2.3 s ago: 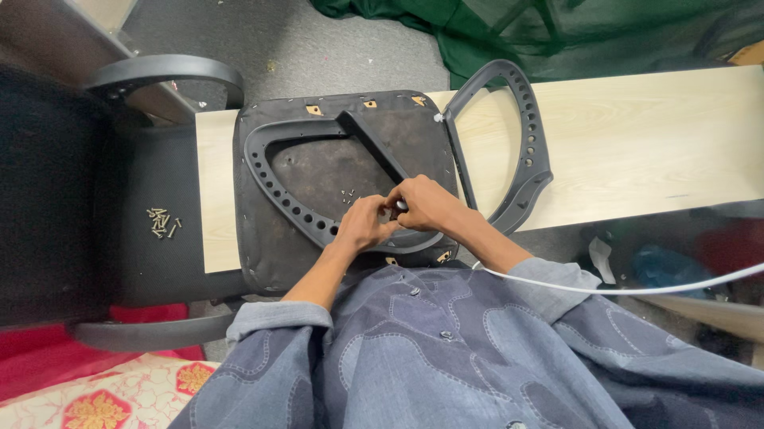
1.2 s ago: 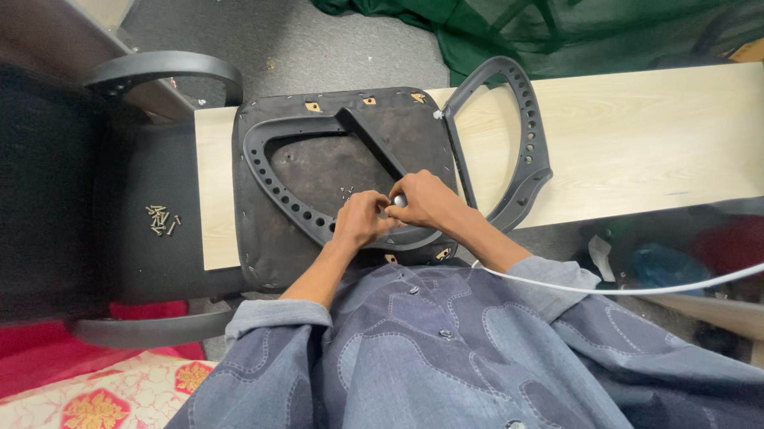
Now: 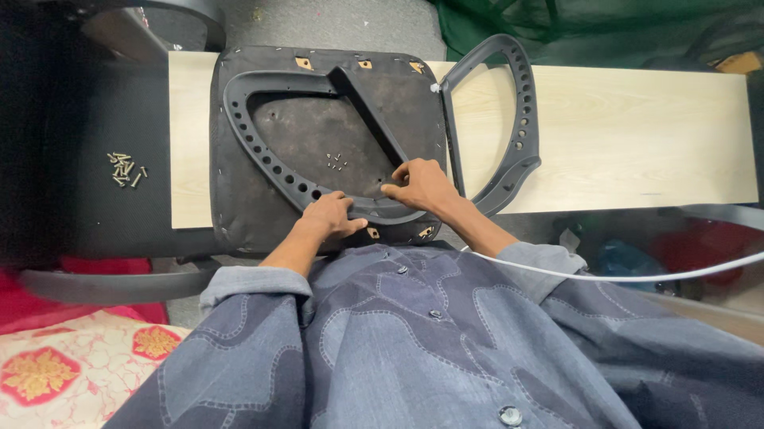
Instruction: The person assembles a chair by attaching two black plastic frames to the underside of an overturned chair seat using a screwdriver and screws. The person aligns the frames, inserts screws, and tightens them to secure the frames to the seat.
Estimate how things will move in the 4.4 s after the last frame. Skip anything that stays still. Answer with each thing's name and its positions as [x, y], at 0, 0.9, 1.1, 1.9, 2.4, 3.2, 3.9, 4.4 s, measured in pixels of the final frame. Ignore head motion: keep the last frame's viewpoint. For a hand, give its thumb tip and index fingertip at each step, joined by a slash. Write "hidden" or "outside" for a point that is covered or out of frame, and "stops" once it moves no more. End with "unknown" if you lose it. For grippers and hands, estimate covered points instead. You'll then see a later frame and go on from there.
screwdriver with dark red and black handle: [400, 181] [392, 190] [395, 185] [387, 184] [379, 196] [380, 202] [370, 207] [372, 211]
left hand: [363, 223]/[350, 200] [362, 228]/[354, 195] [348, 226]/[336, 195] [350, 223]/[324, 204] [348, 222]/[340, 202] [350, 216]/[348, 200] [344, 218]/[353, 211] [345, 218]/[352, 215]
right hand: [389, 189]/[401, 178] [395, 183]/[396, 190] [399, 190]/[386, 170] [380, 193]/[383, 175] [380, 192]/[385, 182] [381, 201]/[389, 195] [377, 211]/[362, 194] [372, 206]/[386, 199]

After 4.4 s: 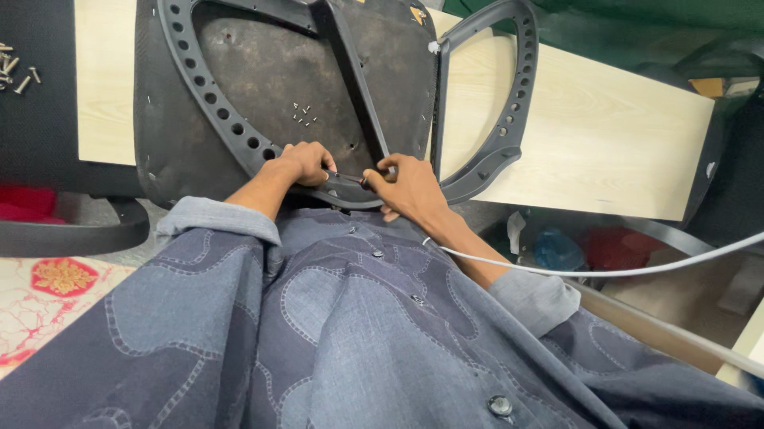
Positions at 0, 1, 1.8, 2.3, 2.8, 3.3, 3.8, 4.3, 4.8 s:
right hand: [371, 176]/[384, 170] [369, 182]/[375, 174] [371, 176]/[375, 154] [373, 170]/[377, 174] [367, 174]/[375, 153] [377, 185]/[372, 163] [371, 180]/[376, 157] [375, 171]/[375, 166] [373, 173]/[377, 175]

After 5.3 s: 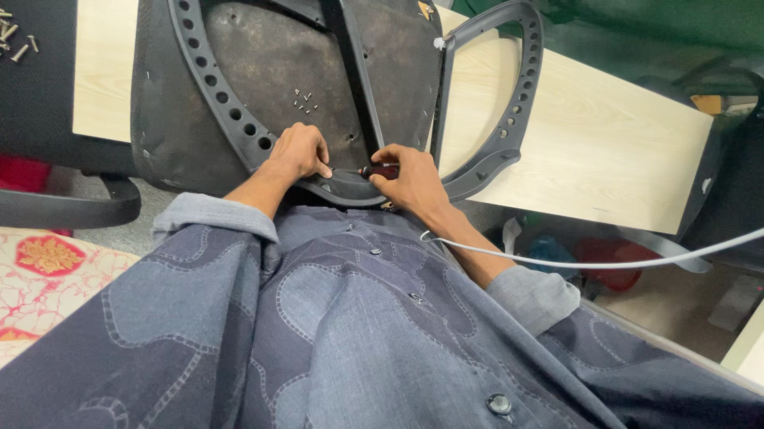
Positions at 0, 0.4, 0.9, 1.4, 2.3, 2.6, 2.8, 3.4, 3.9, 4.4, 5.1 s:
screwdriver with dark red and black handle: [371, 172] [370, 171] [370, 171] [379, 167] [390, 171] [394, 173] [403, 178] [415, 200] [418, 202] [413, 198] [409, 197]
left hand: [328, 176]/[324, 161] [331, 176]/[337, 166] [330, 174]/[333, 168] [329, 167]/[330, 165] [315, 112]/[311, 101] [324, 129]/[319, 122] [355, 187]/[344, 170] [358, 221]/[355, 181] stops
right hand: [376, 177]/[377, 158] [376, 172]/[378, 163] [373, 170]/[383, 155] [383, 164]/[390, 154] [394, 171]/[399, 161] [397, 171]/[404, 159] [407, 177]/[413, 165] [421, 203]/[424, 195] [423, 200]/[426, 199] [409, 198]/[415, 186] [414, 207]/[407, 188]

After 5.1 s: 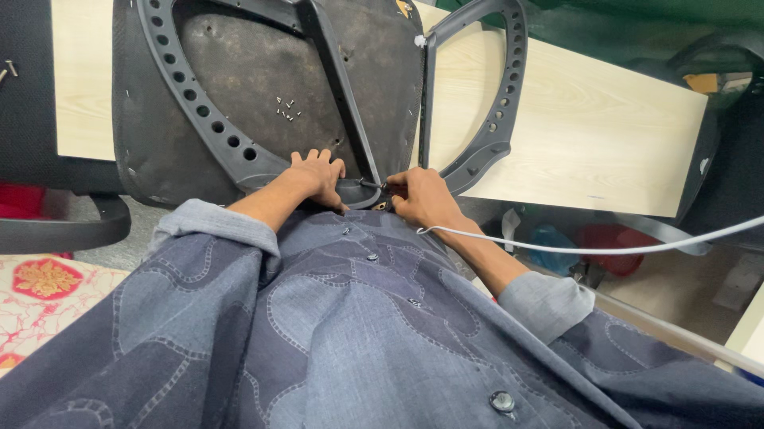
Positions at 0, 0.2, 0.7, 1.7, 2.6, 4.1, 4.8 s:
left hand: [346, 214]/[342, 174] [345, 216]/[341, 174] [347, 215]/[342, 174] [361, 185]/[357, 191] [384, 185]/[394, 193] [393, 184]/[395, 195] [395, 181]/[393, 198]
right hand: [399, 198]/[392, 179] [400, 207]/[381, 186] [387, 187]/[385, 195] [388, 200]/[379, 186] [400, 198]/[403, 183] [392, 185]/[400, 177] [400, 203]/[388, 176]

